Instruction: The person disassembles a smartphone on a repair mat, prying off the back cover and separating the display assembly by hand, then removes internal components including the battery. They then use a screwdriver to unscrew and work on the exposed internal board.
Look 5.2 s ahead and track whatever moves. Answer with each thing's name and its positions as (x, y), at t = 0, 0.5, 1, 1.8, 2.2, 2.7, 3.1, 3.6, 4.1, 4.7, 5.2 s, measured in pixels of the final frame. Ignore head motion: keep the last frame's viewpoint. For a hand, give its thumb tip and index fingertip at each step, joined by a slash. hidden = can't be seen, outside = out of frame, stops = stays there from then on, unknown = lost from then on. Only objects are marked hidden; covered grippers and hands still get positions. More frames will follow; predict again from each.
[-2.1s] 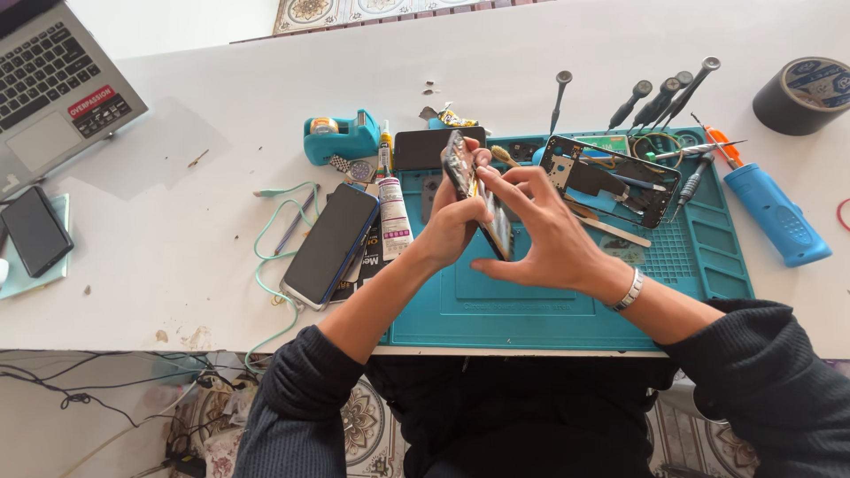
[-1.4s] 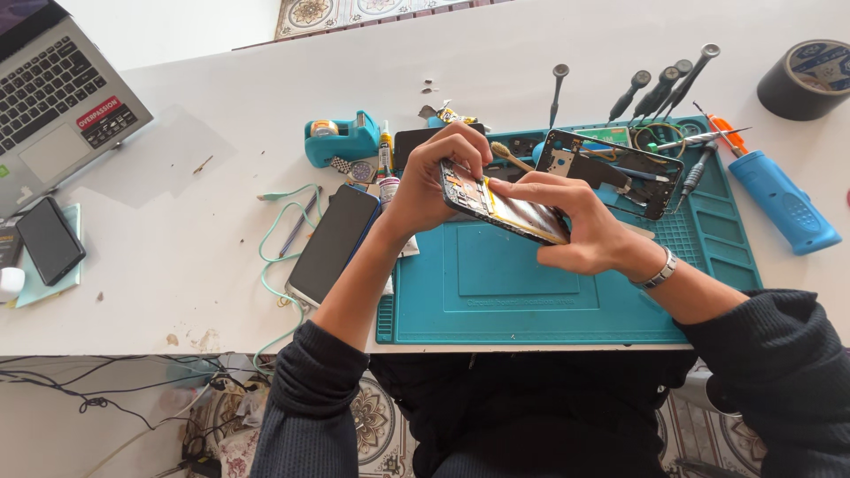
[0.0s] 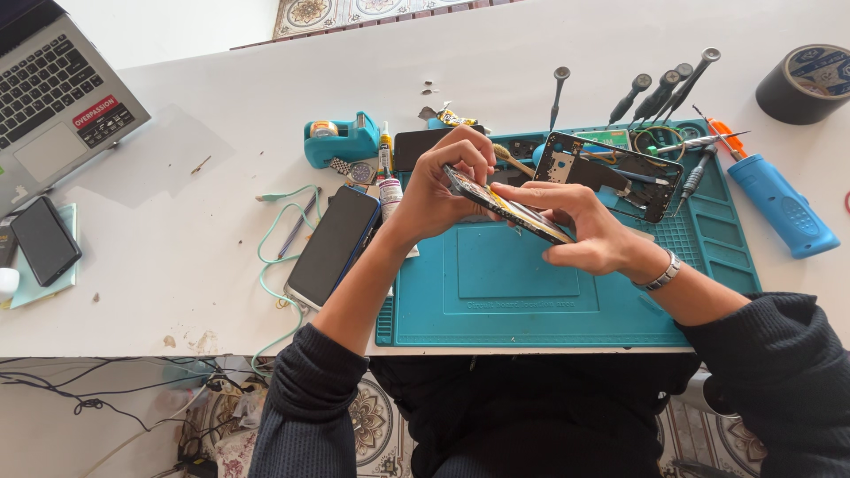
left hand: (506, 218)/(483, 185) (511, 211)/(486, 177) (511, 217)/(487, 184) (481, 194)/(478, 181) (485, 190)/(479, 174) (491, 199)/(482, 178) (493, 201)/(487, 183) (483, 199)/(488, 186) (490, 206)/(487, 195) (497, 201)/(482, 187) (497, 206)/(488, 198)
right hand: (554, 254)/(498, 187) (555, 245)/(500, 179) (556, 249)/(501, 185) (546, 241)/(493, 183) (548, 241)/(494, 183) (541, 242)/(494, 183) (539, 243)/(493, 185) (554, 251)/(496, 193) stops

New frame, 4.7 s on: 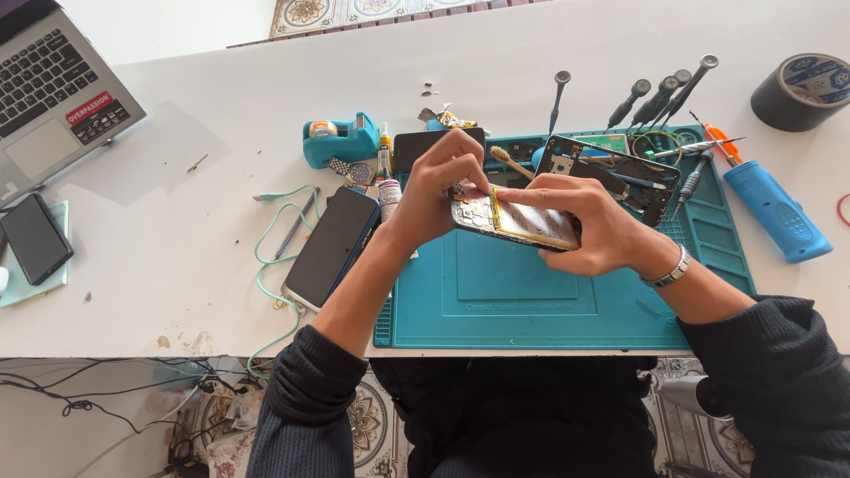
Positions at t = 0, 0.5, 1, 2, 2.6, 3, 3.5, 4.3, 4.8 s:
opened smartphone with exposed battery: (514, 219) (518, 219) (520, 217) (503, 270) (496, 308) (496, 295) (500, 279) (515, 280) (514, 280)
left hand: (496, 204)/(481, 189) (496, 208)/(488, 201) (504, 209)/(492, 200) (417, 176)/(482, 158) (482, 170)/(482, 172) (488, 180)/(480, 178) (511, 191)/(498, 189) (512, 201)/(492, 197) (508, 315)/(510, 248)
right hand: (556, 253)/(498, 193) (554, 253)/(503, 191) (559, 256)/(506, 193) (536, 305)/(485, 226) (520, 339)/(487, 273) (517, 327)/(495, 262) (511, 313)/(499, 244) (543, 273)/(540, 212) (612, 164)/(621, 146)

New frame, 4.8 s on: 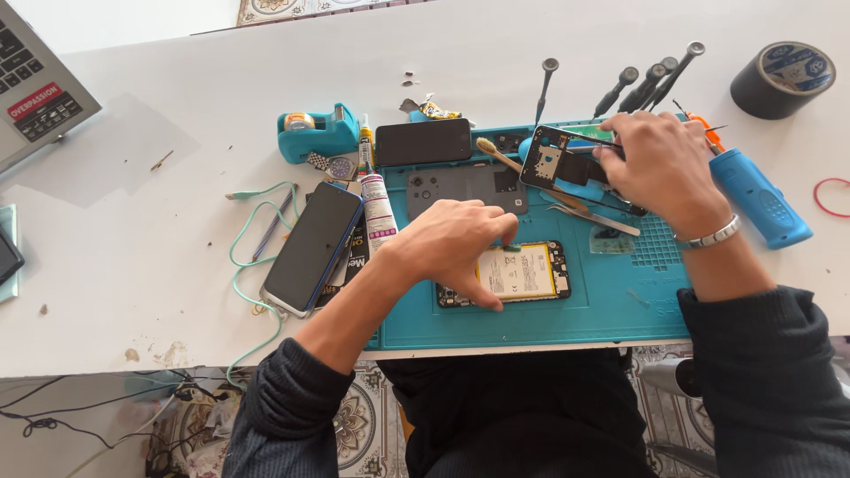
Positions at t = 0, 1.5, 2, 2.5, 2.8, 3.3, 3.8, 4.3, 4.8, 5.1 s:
opened smartphone with exposed battery: (503, 275) (510, 255) stops
black phone midframe: (590, 170) (541, 175) (528, 206) (525, 291) (514, 304) (509, 320) (511, 320) (525, 312) stops
left hand: (498, 310)/(497, 242) (475, 173)/(484, 142) (476, 215)/(477, 198) (481, 284)/(484, 272) (466, 310)/(506, 267) (477, 307)/(484, 253) (489, 360)/(472, 304) (516, 368)/(475, 284) (508, 332)/(472, 271) (502, 325)/(473, 272)
right hand: (596, 154)/(604, 136) (578, 154)/(588, 124) (585, 181)/(579, 205) (527, 291)/(525, 273) (523, 283)/(515, 273) (515, 296)/(503, 290) (504, 292)/(497, 283) (508, 281)/(512, 273) (508, 275)/(519, 273) (503, 275)/(520, 272)

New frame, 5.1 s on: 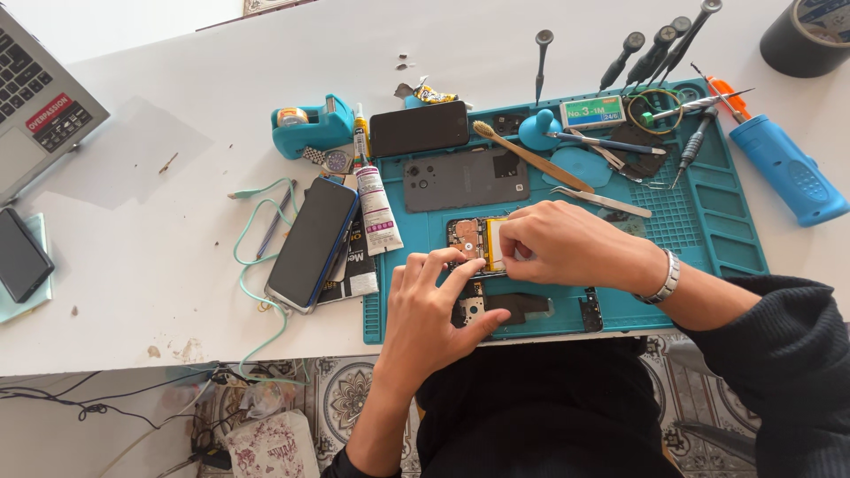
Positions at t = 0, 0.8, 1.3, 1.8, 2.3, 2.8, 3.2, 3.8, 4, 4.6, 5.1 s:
black phone midframe: (526, 305) (525, 307) (524, 306) (525, 305) (524, 304) (520, 307) (511, 245) (512, 246) (514, 254) stops
left hand: (508, 314)/(478, 261) (509, 317)/(475, 263) (507, 314)/(476, 264) (499, 310)/(479, 264) (505, 338)/(475, 271) (480, 324)/(465, 311) (461, 251)/(448, 218) (496, 287)/(457, 203) (494, 295)/(461, 209) (499, 287)/(453, 204) (462, 262)/(444, 214)
right hand: (509, 263)/(527, 260) (506, 263)/(522, 259) (506, 263)/(522, 260) (505, 252)/(513, 242) (585, 338)/(560, 283) (585, 328)/(573, 315) (571, 229)/(561, 212) (552, 247)/(559, 205) (559, 295)/(554, 200) (564, 278)/(543, 203) (569, 287)/(541, 204)

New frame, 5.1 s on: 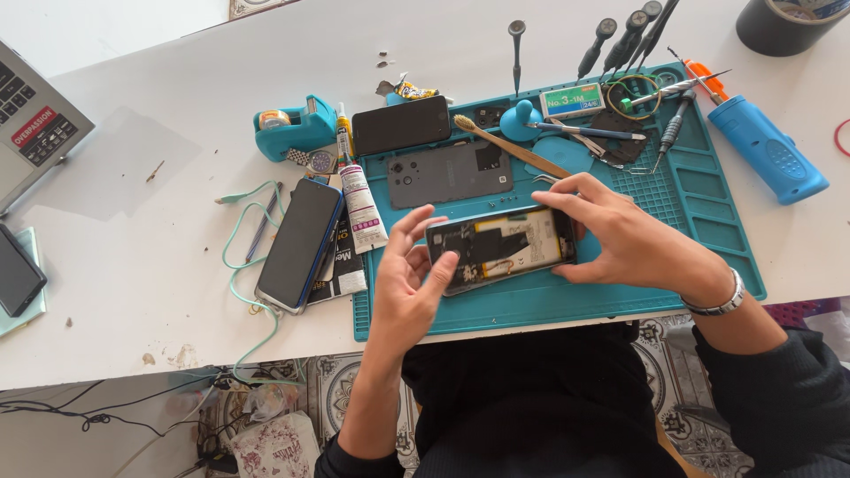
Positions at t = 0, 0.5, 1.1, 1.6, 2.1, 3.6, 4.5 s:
opened smartphone with exposed battery: (502, 250) (501, 250) (498, 253) (504, 243) (504, 217) (494, 223) (488, 227)
black phone midframe: (501, 246) (501, 247) (497, 251) (503, 240) (502, 214) (493, 220) (487, 226)
left hand: (451, 256)/(432, 209) (457, 262)/(430, 219) (482, 300)/(437, 231) (444, 243)/(464, 221) (428, 244)/(458, 226) (442, 252)/(447, 223) (439, 252)/(440, 223)
right hand: (559, 276)/(528, 195) (554, 274)/(527, 197) (556, 279)/(517, 206) (560, 272)/(516, 178) (577, 227)/(599, 153) (535, 253)/(535, 232) (538, 252)/(544, 241)

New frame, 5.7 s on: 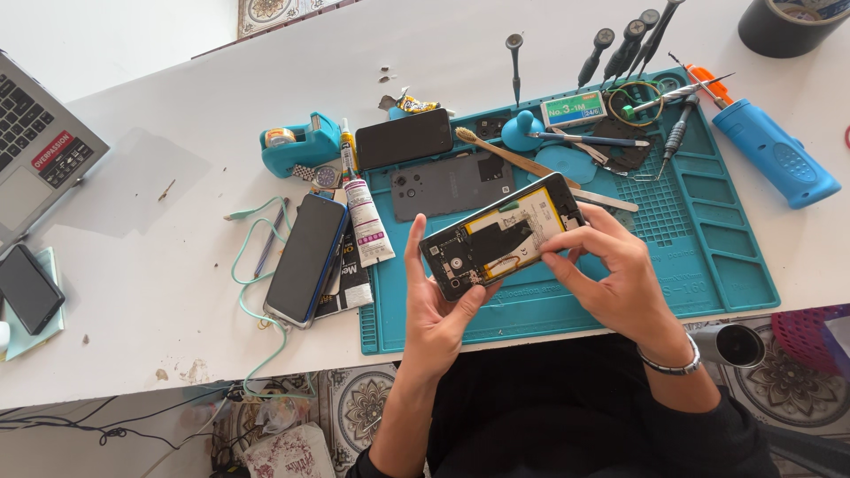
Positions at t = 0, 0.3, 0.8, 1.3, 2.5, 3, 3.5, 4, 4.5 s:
left hand: (482, 286)/(417, 217) (492, 291)/(416, 218) (482, 281)/(415, 218) (483, 283)/(414, 218) (493, 290)/(430, 230) (493, 288)/(430, 229) (482, 301)/(424, 222) (472, 302)/(427, 227) (449, 287)/(481, 270)
right hand: (546, 261)/(545, 245) (539, 271)/(543, 247) (536, 276)/(540, 259) (541, 268)/(550, 218) (580, 247)/(563, 222) (541, 269)/(554, 219) (558, 257)/(562, 208) (565, 259)/(568, 213) (567, 259)/(570, 214)

